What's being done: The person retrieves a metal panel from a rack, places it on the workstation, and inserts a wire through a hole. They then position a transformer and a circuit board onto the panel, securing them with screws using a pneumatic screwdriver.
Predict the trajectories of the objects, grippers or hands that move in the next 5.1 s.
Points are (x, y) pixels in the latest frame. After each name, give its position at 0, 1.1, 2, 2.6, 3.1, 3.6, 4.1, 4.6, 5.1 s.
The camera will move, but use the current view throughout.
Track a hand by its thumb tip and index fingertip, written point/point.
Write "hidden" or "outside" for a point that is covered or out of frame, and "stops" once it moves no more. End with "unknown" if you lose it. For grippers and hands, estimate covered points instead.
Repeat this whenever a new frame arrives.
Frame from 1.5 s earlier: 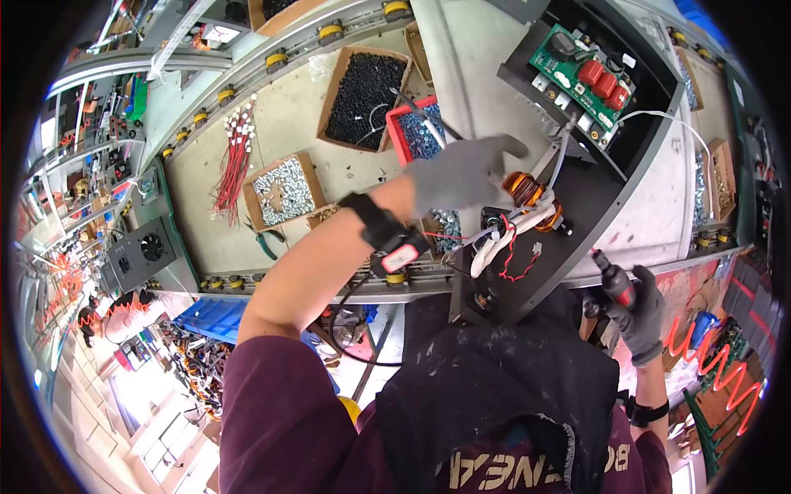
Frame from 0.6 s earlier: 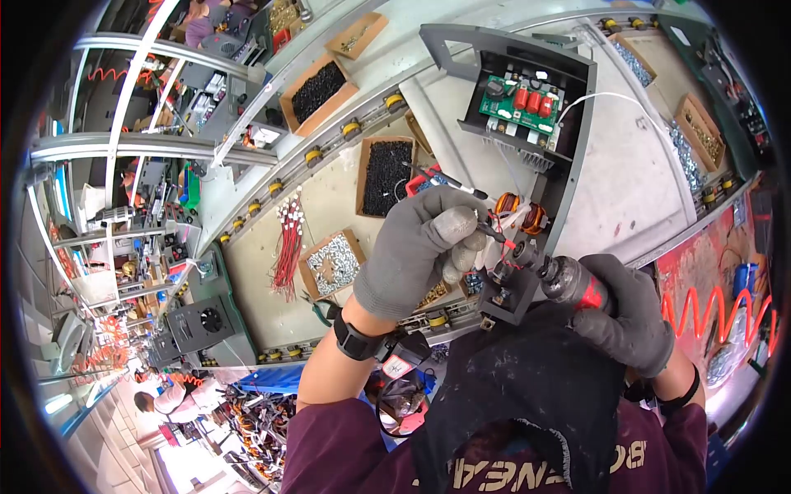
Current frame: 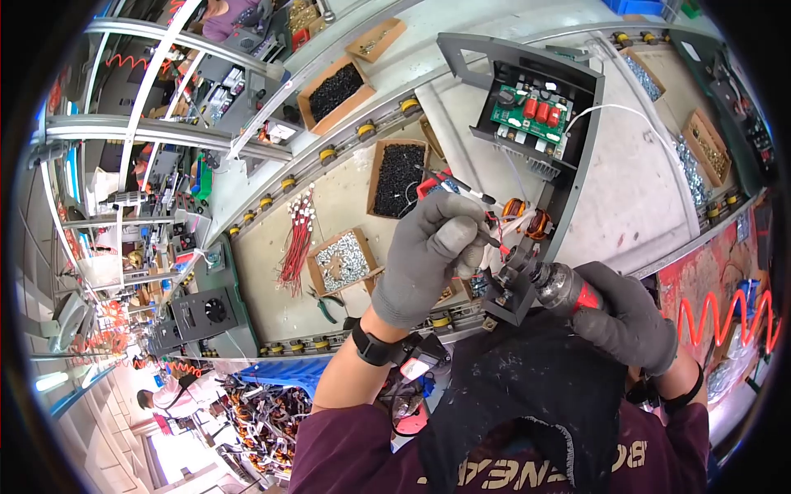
dark grey metal chassis panel with circuit board and coil: (544, 173) (544, 173) (542, 167) (540, 172) (544, 171) (544, 181) (551, 180) (544, 168) (534, 160)
red pneumatic screwdriver: (583, 295) (595, 278) (615, 276) (610, 266) (607, 260) (608, 258) (703, 288) hidden hidden
left hand: (466, 220)/(475, 218) (380, 256)/(379, 239) (524, 224)/(527, 215) (530, 230)/(526, 203) (540, 233)/(534, 207) (533, 219)/(529, 202) (442, 274)/(441, 265) (493, 291)/(499, 289) (488, 293)/(496, 275)
right hand: (575, 327)/(573, 286) (609, 300)/(585, 272) (613, 297)/(616, 270) (609, 287)/(614, 264) (607, 274)/(612, 256) (608, 277)/(613, 246) (696, 282)/(708, 283) outside outside

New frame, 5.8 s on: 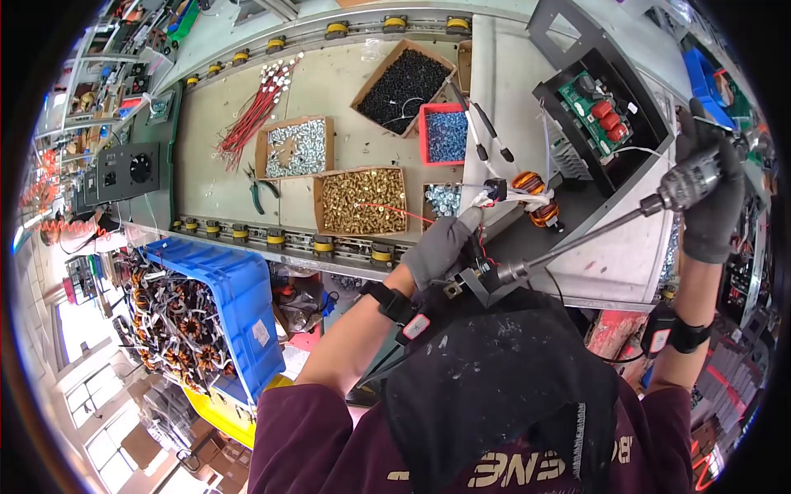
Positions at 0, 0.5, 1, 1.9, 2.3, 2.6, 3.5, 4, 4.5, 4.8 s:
dark grey metal chassis panel with circuit board and coil: (575, 179) (577, 183) (569, 185) (571, 187) (570, 178) (577, 172) (579, 159) (530, 126) (564, 179) (575, 181)
silver pneumatic driver with long socket shaft: (692, 179) (646, 183) (644, 191) (641, 183) (639, 183) (654, 156) hidden hidden hidden hidden
left hand: (477, 213)/(475, 240) (478, 212)/(481, 249) (473, 208)/(478, 250) (475, 207)/(479, 249) (475, 211)/(481, 243) (478, 239)/(487, 235) (483, 259)/(493, 258) (460, 270)/(463, 253) (444, 235)/(443, 230) (470, 207)/(475, 191)
right hand: (725, 144)/(705, 121) (672, 147)/(654, 131) (667, 158)/(653, 151) (661, 143)/(647, 143) (662, 142)/(648, 145) (682, 113)/(667, 108) unknown

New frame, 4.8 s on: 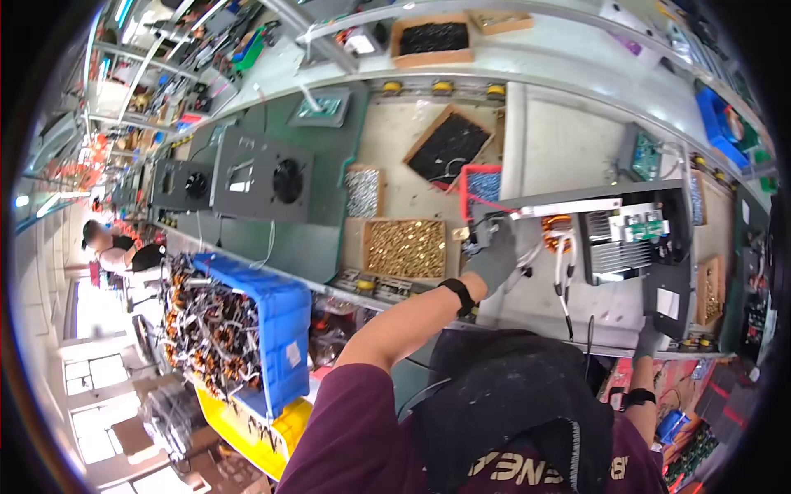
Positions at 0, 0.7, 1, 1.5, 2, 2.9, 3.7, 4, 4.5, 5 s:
red pneumatic screwdriver: hidden hidden (645, 393) (645, 393) (645, 389) (740, 397) (709, 257) (701, 245) (716, 244) (702, 222)
left hand: (500, 258)/(504, 244) (407, 254)/(411, 248) (414, 253)/(416, 244) (375, 256)/(372, 242) (438, 273)/(441, 275) (501, 295)/(503, 295) (611, 248)/(613, 256) (603, 237)/(599, 273) (542, 211)/(546, 228) (547, 223)/(552, 230)
right hand: (648, 317)/(651, 315) (637, 369)/(640, 365) (620, 384)/(622, 380) (627, 400)/(627, 399) (654, 382)/(651, 377) unknown

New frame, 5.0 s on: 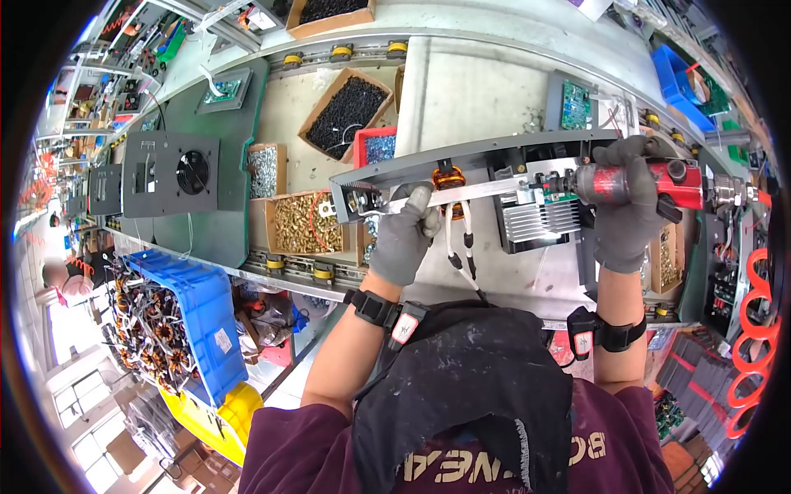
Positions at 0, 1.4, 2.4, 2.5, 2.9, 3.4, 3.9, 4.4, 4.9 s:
red pneumatic screwdriver: (637, 183) (619, 356) (605, 422) (612, 425) (616, 410) (625, 403) (632, 368) (661, 337) (631, 287)
left hand: (419, 188)/(430, 196) (487, 247)/(500, 275) (522, 293)/(528, 313) (522, 289)/(530, 308) (537, 294)/(540, 315) (533, 272)/(537, 294) (526, 265)/(513, 271) (485, 254)/(492, 251) (491, 263)/(504, 258)
right hand: (632, 163)/(644, 143) (620, 346)/(659, 280) (587, 393)/(634, 367) (599, 399)/(636, 364) (595, 381)/(642, 360) (600, 370)/(646, 357) (609, 337)/(647, 323) (663, 323)/(678, 295) (634, 268)/(636, 250)

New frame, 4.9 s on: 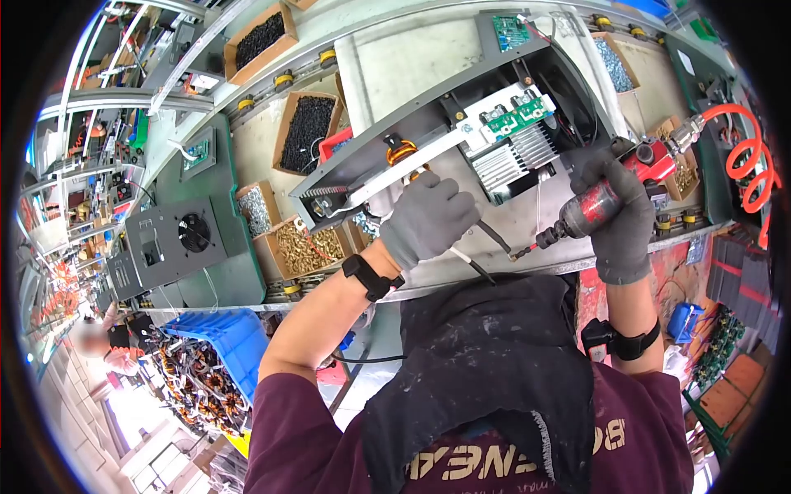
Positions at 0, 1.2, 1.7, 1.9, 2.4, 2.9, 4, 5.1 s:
red pneumatic screwdriver: (612, 191) (552, 79) (652, 166) (678, 265) (665, 411) (613, 436) (662, 237) (714, 133)
left hand: (464, 221)/(475, 210) (486, 179)/(485, 168) (470, 163)/(483, 148) (494, 179)/(518, 180) (531, 233)/(544, 249) (524, 239)/(534, 272) (492, 262)/(501, 248) (616, 309)/(615, 256)
right hand: (613, 169)/(610, 149) (516, 85)/(523, 38) (653, 137)/(655, 58) (684, 270)/(728, 157) (673, 421)/(719, 356) (599, 419)/(658, 403) (680, 207)/(672, 201) (719, 104)/(720, 91)

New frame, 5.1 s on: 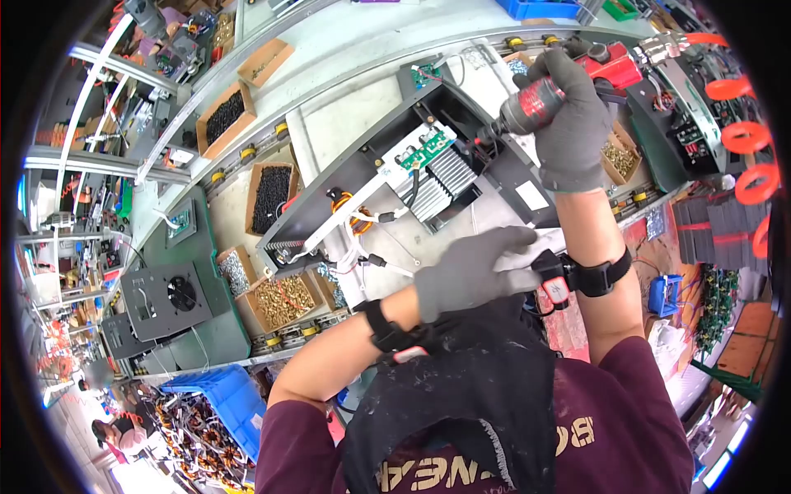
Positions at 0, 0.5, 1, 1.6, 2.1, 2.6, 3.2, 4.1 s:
red pneumatic screwdriver: (562, 89) (601, 116) (585, 100) (586, 135) (546, 225) (568, 268) (521, 310) (554, 108)
left hand: (535, 282)/(528, 240) (575, 272)/(571, 286) (570, 284)/(579, 294) (434, 285)/(443, 271) (432, 319)/(438, 305) (433, 311)/(438, 315) (430, 271)/(450, 295) (349, 173)/(373, 164)
right hand: (554, 60)/(558, 49) (570, 93)/(583, 70) (541, 82)/(571, 57) (564, 115)/(575, 89) (522, 228)/(533, 194) (564, 254)/(574, 202) (526, 311)/(535, 244) (582, 76)/(550, 64)

